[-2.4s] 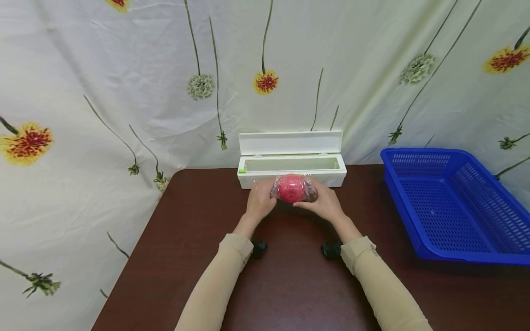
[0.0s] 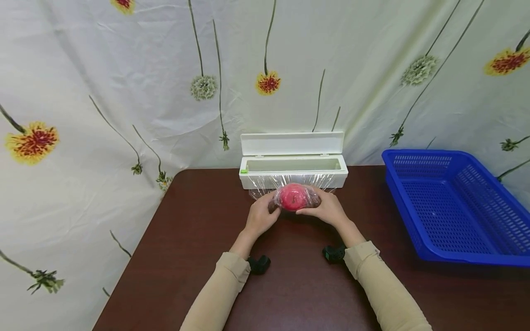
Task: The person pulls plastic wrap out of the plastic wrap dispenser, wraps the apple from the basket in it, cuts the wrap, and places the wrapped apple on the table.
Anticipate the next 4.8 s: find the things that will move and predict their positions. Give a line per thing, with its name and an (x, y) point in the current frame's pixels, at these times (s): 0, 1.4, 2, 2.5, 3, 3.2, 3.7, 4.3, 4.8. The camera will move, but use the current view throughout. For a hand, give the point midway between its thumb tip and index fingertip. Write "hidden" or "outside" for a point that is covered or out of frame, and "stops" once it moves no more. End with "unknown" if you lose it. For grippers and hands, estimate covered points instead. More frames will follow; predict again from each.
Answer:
clear plastic wrap sheet: (294, 188) (294, 188) (294, 189) (294, 190) (292, 190) (293, 190) (293, 189) (292, 190) (309, 194)
left hand: (270, 198) (277, 195) (277, 197) (277, 197) (277, 196) (277, 195) (276, 194) (273, 192) (245, 174)
right hand: (290, 199) (290, 195) (290, 199) (289, 199) (288, 199) (288, 197) (288, 196) (293, 189) (280, 174)

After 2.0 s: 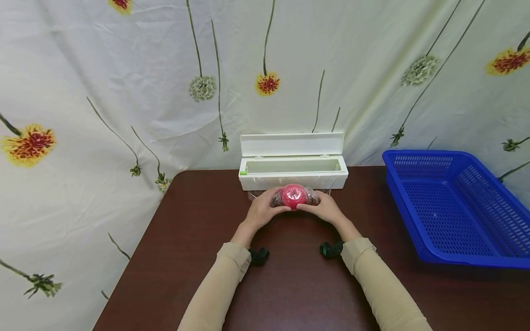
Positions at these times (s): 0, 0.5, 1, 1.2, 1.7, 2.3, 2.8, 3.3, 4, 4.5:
red apple: (293, 196) (292, 196) (292, 196) (292, 195) (292, 193) (292, 193) (285, 187) stops
clear plastic wrap sheet: (294, 190) (293, 192) (292, 192) (293, 191) (293, 190) (292, 191) (310, 196) stops
left hand: (277, 198) (277, 198) (277, 197) (277, 196) (276, 196) (273, 194) (244, 176) (240, 171) stops
right hand: (289, 200) (289, 201) (288, 200) (288, 199) (288, 198) (293, 190) (280, 175) (254, 171) (245, 170) (239, 173)

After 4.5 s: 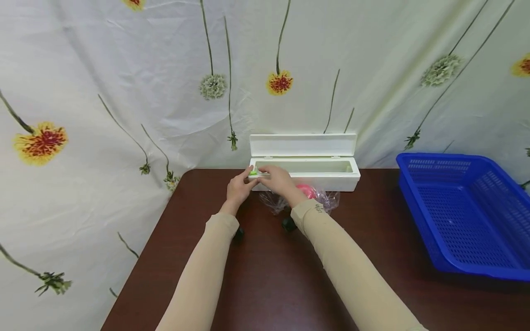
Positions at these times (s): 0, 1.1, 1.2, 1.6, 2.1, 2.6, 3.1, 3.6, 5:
green slide cutter: (253, 171) (255, 172) (255, 172) (255, 172) (257, 172) (260, 173) (262, 172) (268, 172) (275, 173)
right hand: (248, 173) (247, 172) (247, 172) (247, 172) (250, 172) (252, 173) (254, 173) (261, 173) (267, 174)

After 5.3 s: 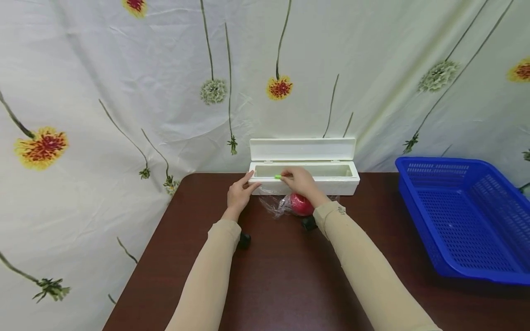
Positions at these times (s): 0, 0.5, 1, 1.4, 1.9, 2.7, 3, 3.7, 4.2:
green slide cutter: (278, 177) (284, 176) (287, 177) (290, 177) (294, 176) (306, 176) (317, 176) (324, 176) (329, 176)
right hand: (270, 177) (277, 177) (280, 177) (282, 177) (287, 176) (298, 177) (310, 176) (317, 176) (321, 176)

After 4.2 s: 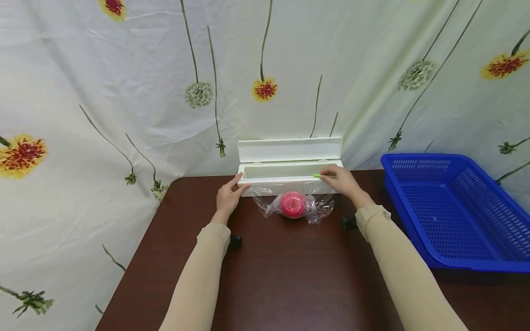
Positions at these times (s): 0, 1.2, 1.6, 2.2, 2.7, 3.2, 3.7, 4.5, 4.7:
green slide cutter: (317, 176) (331, 174) (335, 174) (338, 174) stops
left hand: (236, 178) (236, 178) (235, 178) (236, 178) (236, 178) (234, 177) (233, 172) (233, 165) (233, 163)
right hand: (310, 175) (323, 175) (326, 175) (330, 175) (334, 175) stops

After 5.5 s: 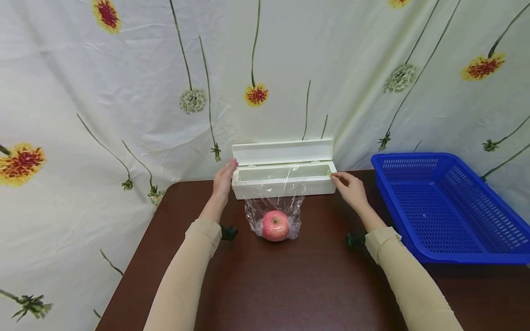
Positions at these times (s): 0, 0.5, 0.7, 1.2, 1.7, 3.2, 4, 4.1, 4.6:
red apple: (275, 225) (275, 225) (275, 225) (275, 225) (276, 228) (278, 236) (278, 235) (279, 234) (278, 229)
clear plastic wrap sheet: (275, 205) (275, 205) (275, 205) (275, 205) (277, 210) (273, 214) stops
left hand: (225, 160) (224, 163) (225, 170) (247, 205) (256, 223) (259, 228) (262, 231) (262, 231) (261, 223)
right hand: (321, 176) (312, 181) (308, 184) (293, 203) (281, 218) (278, 227) (276, 230) (276, 229) (277, 222)

